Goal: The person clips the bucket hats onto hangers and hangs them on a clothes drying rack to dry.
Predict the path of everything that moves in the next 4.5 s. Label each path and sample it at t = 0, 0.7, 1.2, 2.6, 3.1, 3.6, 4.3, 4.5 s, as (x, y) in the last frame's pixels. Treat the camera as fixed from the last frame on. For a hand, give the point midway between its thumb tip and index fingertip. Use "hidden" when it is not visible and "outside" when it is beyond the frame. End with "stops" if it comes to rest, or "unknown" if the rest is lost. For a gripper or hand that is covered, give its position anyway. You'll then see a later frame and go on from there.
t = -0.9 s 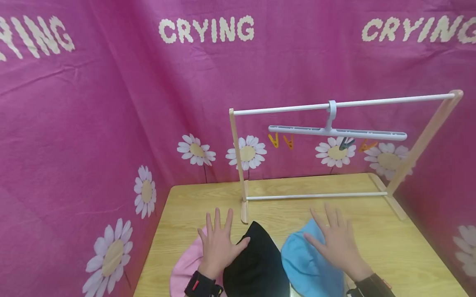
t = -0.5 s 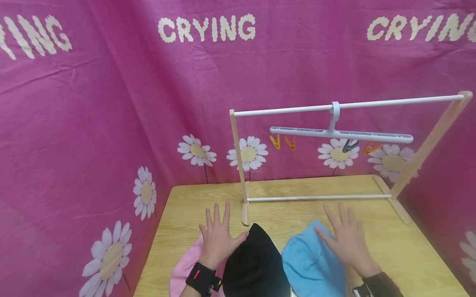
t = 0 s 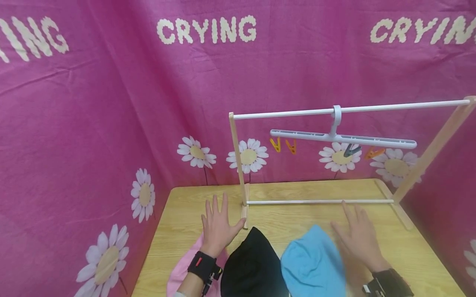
wooden drying rack with white rails: (344, 110) (344, 110) (344, 110) (344, 112) (340, 111) (334, 111) (319, 111) (315, 111)
pale blue hanger with colored clips: (335, 138) (335, 138) (335, 138) (335, 138) (330, 138) (325, 139) (310, 139) (308, 139)
left hand: (238, 204) (237, 184) (241, 169) (243, 153) (241, 155) (237, 157) (225, 159) (223, 158)
right hand: (337, 208) (371, 191) (392, 177) (417, 151) (416, 154) (412, 153) (398, 151) (395, 151)

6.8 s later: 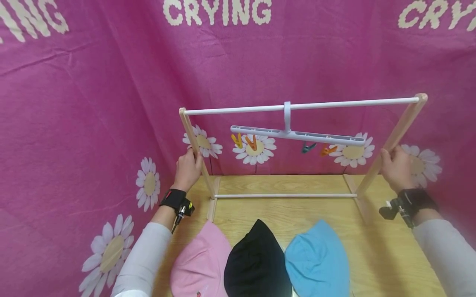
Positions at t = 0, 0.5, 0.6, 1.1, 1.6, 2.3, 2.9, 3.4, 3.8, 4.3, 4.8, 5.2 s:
left hand: (205, 153) (206, 156) (210, 156) (228, 151) (234, 141) (242, 137) (242, 139) stops
right hand: (379, 148) (377, 154) (376, 156) (371, 174) (360, 201) (346, 233) (342, 243) (337, 244) (336, 241) (337, 239) (335, 232) (333, 227)

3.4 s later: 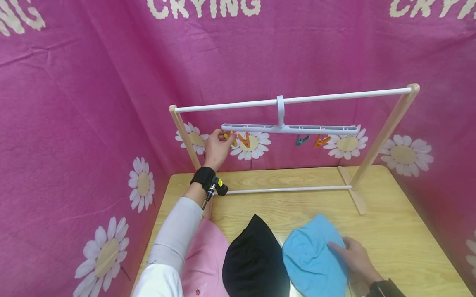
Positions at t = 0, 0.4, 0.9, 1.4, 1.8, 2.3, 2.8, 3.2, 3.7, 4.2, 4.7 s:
light blue bucket hat: (315, 257) (316, 257) (319, 257) (319, 257) (320, 258) (319, 256) (320, 255) (321, 254) (323, 254) (321, 251) (318, 246)
right hand: (333, 236) (331, 233) (332, 231) (330, 225) (328, 220) (326, 220) (326, 215) (329, 213) (328, 209) (326, 206) (321, 198)

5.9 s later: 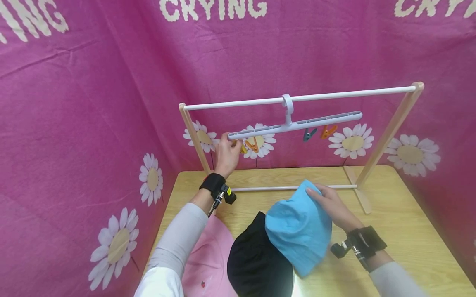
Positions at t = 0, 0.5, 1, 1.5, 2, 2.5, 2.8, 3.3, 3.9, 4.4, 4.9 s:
light blue bucket hat: (300, 228) (281, 219) (271, 215) (262, 209) (254, 204) (248, 201) (246, 199) (244, 196) (244, 194) (243, 191) (244, 188)
right hand: (306, 188) (288, 182) (280, 180) (274, 172) (268, 170) (262, 168) (260, 166) (257, 163) (256, 157) (257, 153) (257, 150)

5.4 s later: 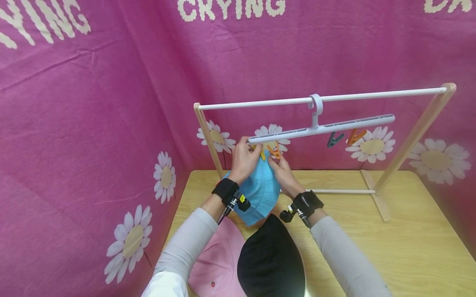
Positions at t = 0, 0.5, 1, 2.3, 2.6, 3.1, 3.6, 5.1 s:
light blue bucket hat: (257, 188) (258, 188) (262, 188) (266, 197) (259, 190) stops
left hand: (260, 142) (260, 142) (261, 144) (266, 155) (278, 157) (281, 149) (282, 145) (283, 144)
right hand: (271, 152) (269, 153) (272, 160) (275, 164) (276, 166) (278, 165) (281, 171) (296, 227)

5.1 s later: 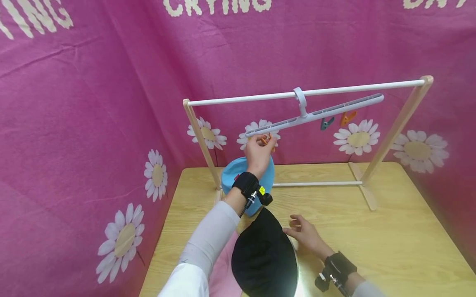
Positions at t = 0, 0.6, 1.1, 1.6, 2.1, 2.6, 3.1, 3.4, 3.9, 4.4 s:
pale blue hanger with colored clips: (304, 119) (307, 119) (307, 119) (306, 118) (304, 118) (301, 118) (297, 120) (295, 121) stops
right hand: (287, 220) (287, 234) (280, 234) (278, 233) (273, 222) (270, 218) (270, 219) (271, 219) (269, 217) (273, 215)

